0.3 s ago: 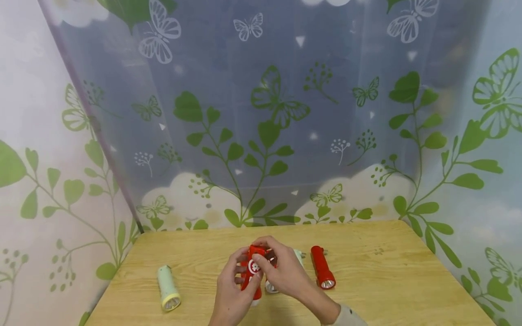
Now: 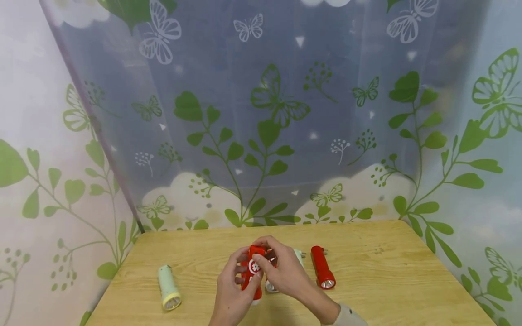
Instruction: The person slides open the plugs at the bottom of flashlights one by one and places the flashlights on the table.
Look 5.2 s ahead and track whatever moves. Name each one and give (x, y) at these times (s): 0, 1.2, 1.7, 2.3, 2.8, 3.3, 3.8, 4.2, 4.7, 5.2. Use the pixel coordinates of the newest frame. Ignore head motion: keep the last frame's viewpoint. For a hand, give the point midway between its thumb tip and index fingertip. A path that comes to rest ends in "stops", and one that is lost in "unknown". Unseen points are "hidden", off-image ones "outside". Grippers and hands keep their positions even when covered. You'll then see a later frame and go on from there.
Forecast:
red flashlight with white logo and rim: (254, 273) (254, 273) (253, 274) (254, 274) (253, 274) (253, 275) (250, 277) (247, 276) (233, 274) (219, 274)
left hand: (258, 255) (258, 254) (257, 255) (256, 255) (256, 256) (256, 256) (253, 257) (249, 254) (233, 252) (220, 253)
right hand: (254, 247) (254, 248) (252, 248) (253, 249) (255, 250) (254, 250) (251, 249) (253, 247) (246, 271) (228, 286)

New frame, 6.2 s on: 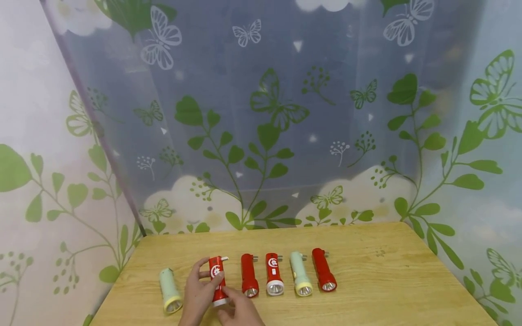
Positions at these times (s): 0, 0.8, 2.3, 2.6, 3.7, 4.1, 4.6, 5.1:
left hand: (218, 260) (219, 262) (225, 263) (225, 262) (228, 258) (228, 258) (222, 252) (198, 251)
right hand: (221, 292) (220, 292) (219, 288) (221, 287) (227, 283) (233, 276) (245, 261) (260, 267)

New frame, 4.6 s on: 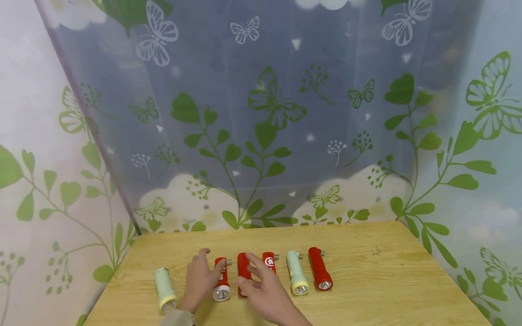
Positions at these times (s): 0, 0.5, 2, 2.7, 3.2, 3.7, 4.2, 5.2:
mint green flashlight with yellow rim: (166, 289) (166, 289) (169, 287) (184, 268) (204, 268) (217, 269) (222, 272) (240, 274)
left hand: (219, 251) (194, 250) (174, 264) (189, 247) (210, 248) (222, 252) (228, 255) (247, 260)
right hand: (242, 260) (256, 266) (276, 280) (281, 272) (280, 262) (272, 248) (262, 247) (244, 249)

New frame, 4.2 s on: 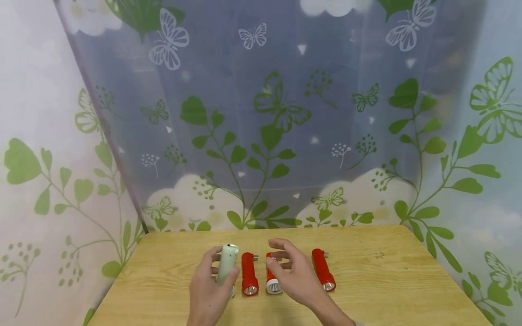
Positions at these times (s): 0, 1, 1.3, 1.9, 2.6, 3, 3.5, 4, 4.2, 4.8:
mint green flashlight with yellow rim: (228, 268) (245, 270) stops
left hand: (233, 253) (251, 258) stops
right hand: (266, 246) (248, 247) (248, 250) stops

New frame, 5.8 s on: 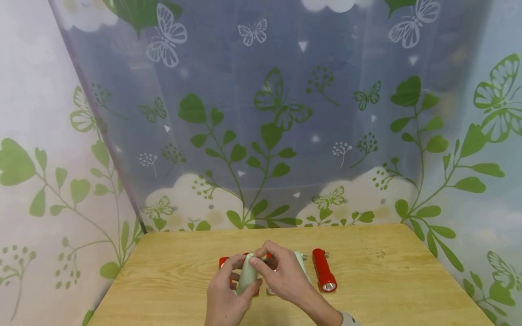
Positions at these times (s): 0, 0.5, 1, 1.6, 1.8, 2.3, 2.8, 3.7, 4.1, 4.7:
mint green flashlight with yellow rim: (248, 274) (249, 275) (248, 278) (238, 280) (235, 278) (226, 277) (213, 281) (198, 288) (195, 288) (193, 285)
left hand: (255, 263) (256, 263) (254, 260) (241, 254) (236, 252) (227, 251) (215, 255) (201, 262) (198, 263) (196, 263)
right hand: (253, 256) (254, 256) (250, 253) (248, 249) (245, 257) (234, 279) (219, 299) (203, 307) (199, 303) (199, 300)

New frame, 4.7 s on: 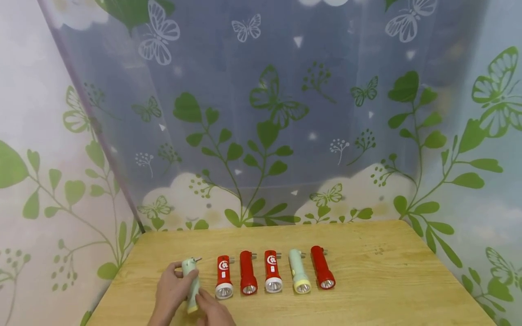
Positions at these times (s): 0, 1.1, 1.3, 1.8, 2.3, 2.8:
right hand: (197, 299) (195, 289) (193, 292) (195, 292) (198, 292) unknown

